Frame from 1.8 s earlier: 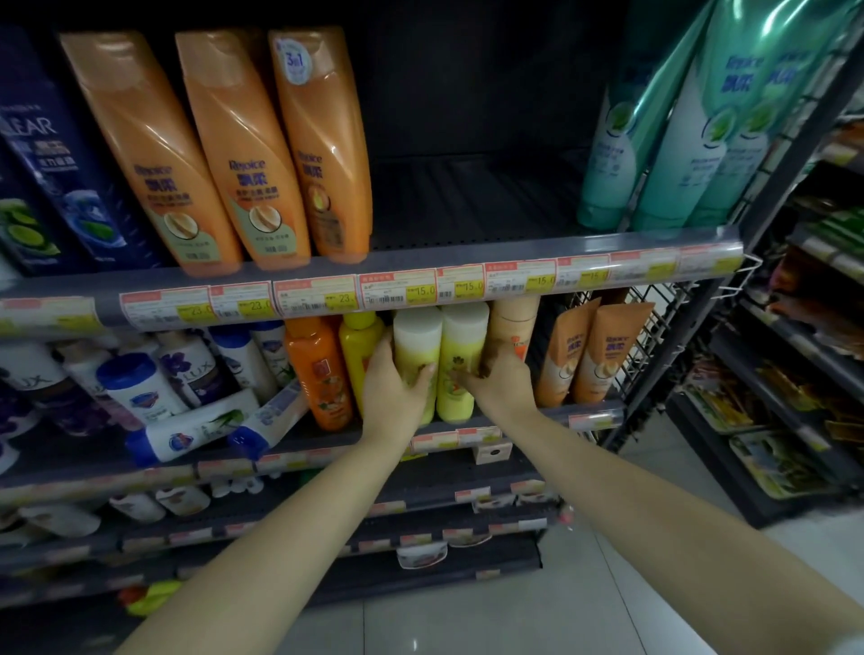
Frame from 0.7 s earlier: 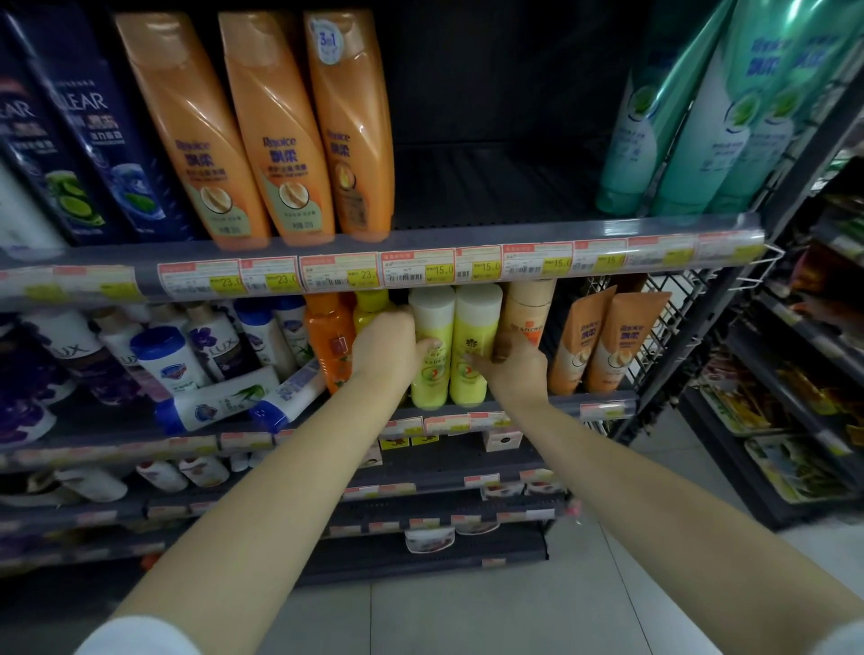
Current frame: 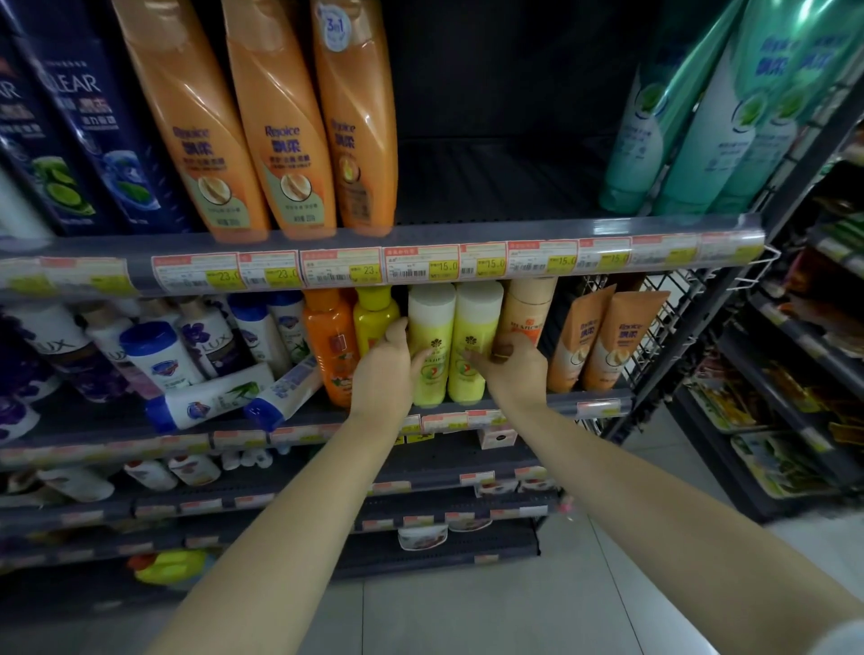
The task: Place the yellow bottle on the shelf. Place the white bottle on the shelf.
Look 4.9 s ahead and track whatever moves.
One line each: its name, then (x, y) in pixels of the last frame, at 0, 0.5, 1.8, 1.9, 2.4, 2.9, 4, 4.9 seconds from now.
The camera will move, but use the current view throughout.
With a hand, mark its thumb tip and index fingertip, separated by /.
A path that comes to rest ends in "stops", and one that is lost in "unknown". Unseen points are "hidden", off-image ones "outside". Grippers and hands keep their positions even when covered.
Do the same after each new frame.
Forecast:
white bottle with blue cap: (211, 398) (211, 398) (211, 398) (211, 398) (211, 398) (212, 396) (225, 368) (231, 376)
white bottle with blue cap: (286, 393) (286, 393) (286, 393) (286, 393) (283, 388) (284, 388) (271, 365) (267, 372)
left hand: (430, 346)/(400, 317) (436, 360)/(410, 338) (351, 388)/(338, 372) (309, 398)/(297, 387) (159, 419)/(131, 415) (167, 423)/(148, 409) (208, 351)/(203, 319) (208, 357)/(209, 327)
right hand: (467, 350)/(493, 341) (465, 350)/(493, 340) (414, 383)/(429, 376) (380, 398)/(393, 381) (262, 432)/(260, 387) (273, 427)/(253, 387) (267, 354)/(277, 326) (263, 363)/(274, 333)

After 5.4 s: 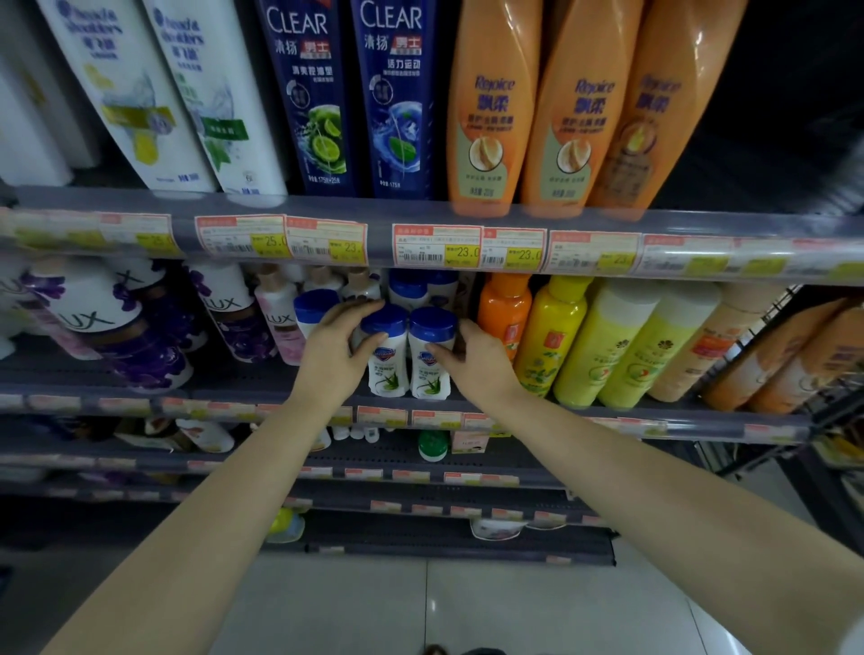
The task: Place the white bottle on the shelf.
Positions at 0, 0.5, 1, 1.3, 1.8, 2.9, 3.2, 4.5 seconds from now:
left hand: (382, 336)/(379, 303) (473, 332)/(466, 281) (529, 289)/(503, 262) (519, 288)/(502, 270) (518, 292)/(501, 271) (509, 292)/(501, 272) (519, 294)/(511, 277) (638, 322)/(633, 286)
right hand: (431, 344)/(445, 329) (502, 386)/(507, 357) (587, 306)/(602, 281) (566, 281)/(570, 278) (570, 291)/(573, 272) (572, 282)/(585, 263) (571, 285)/(580, 264) (683, 316)/(689, 283)

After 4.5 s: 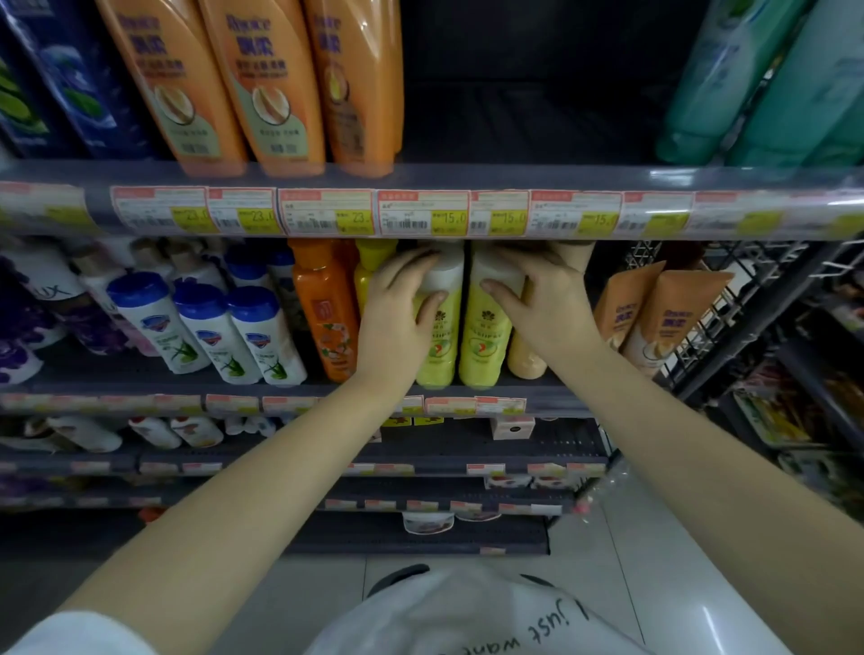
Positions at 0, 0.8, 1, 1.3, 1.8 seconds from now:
left hand: (441, 292)/(434, 254) (512, 294)/(505, 251) (507, 291)/(502, 252) stops
right hand: (486, 283)/(493, 250) (548, 273)/(581, 235) (552, 258)/(582, 232) (559, 261)/(579, 243) (554, 266)/(576, 240)

